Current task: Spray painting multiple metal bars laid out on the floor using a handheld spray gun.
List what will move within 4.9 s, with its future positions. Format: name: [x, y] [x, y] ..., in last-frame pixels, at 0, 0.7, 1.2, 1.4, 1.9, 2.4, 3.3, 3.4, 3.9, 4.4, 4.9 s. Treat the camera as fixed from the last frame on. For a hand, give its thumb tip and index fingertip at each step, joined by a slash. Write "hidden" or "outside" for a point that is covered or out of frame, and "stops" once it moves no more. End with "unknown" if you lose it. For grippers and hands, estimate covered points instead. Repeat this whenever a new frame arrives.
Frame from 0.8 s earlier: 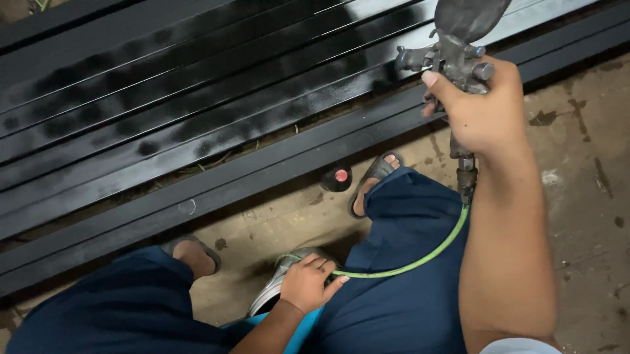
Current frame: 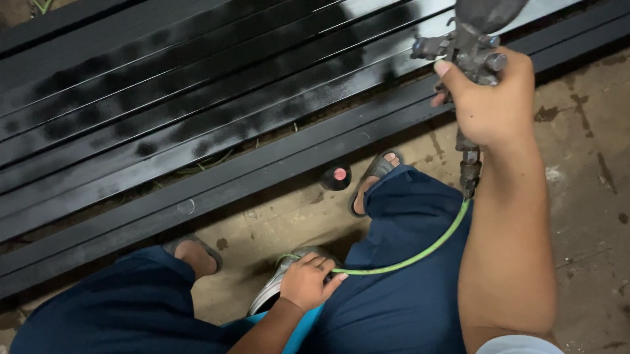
gray metal paint spray gun: [472, 53] [479, 48] [457, 65] [474, 64] [487, 60] [476, 63] [512, 29] [511, 25] [485, 33] [508, 14] [455, 25]
green air hose: [413, 260] [413, 255] [417, 264] [419, 263] [419, 261] [419, 264] [430, 257] [448, 265] [466, 277] [473, 263] [465, 275]
left hand: [344, 275]/[331, 270] [344, 275]/[332, 270] [344, 276]/[331, 271] [344, 276]/[331, 271] [344, 276]/[332, 270] [344, 277]/[331, 271] [353, 277]/[343, 276] [363, 283]/[352, 281] [364, 285]/[356, 282] [364, 281]/[359, 280] [363, 285]/[354, 283]
right hand: [441, 60]/[450, 78] [449, 57]/[454, 73] [429, 77]/[433, 90] [442, 73]/[451, 86] [457, 69]/[465, 79] [446, 72]/[453, 87] [479, 33]/[480, 58] [477, 39]/[480, 66] [449, 56]/[464, 69] [475, 33]/[482, 61] [421, 50]/[435, 72]

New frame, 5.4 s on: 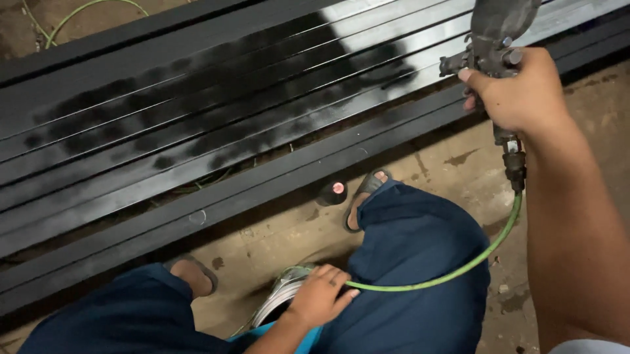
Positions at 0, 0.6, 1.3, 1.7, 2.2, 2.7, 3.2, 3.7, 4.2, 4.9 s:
gray metal paint spray gun: [491, 59] [482, 76] [488, 86] [508, 79] [490, 97] [516, 91] [493, 100] [512, 89] [477, 101] [466, 92]
green air hose: [457, 273] [453, 288] [455, 295] [454, 289] [455, 297] [450, 294] [450, 300] [449, 295] [449, 306] [445, 303]
left hand: [356, 292]/[350, 281] [344, 284]/[338, 282] stops
right hand: [466, 71]/[469, 85] [453, 86]/[463, 101] [458, 98]/[468, 110] [479, 89]/[481, 91] [461, 108]/[471, 120] [490, 99]/[496, 110] [464, 109]/[472, 120] [483, 98]/[487, 107] [450, 112]/[457, 126] [440, 104]/[445, 112]

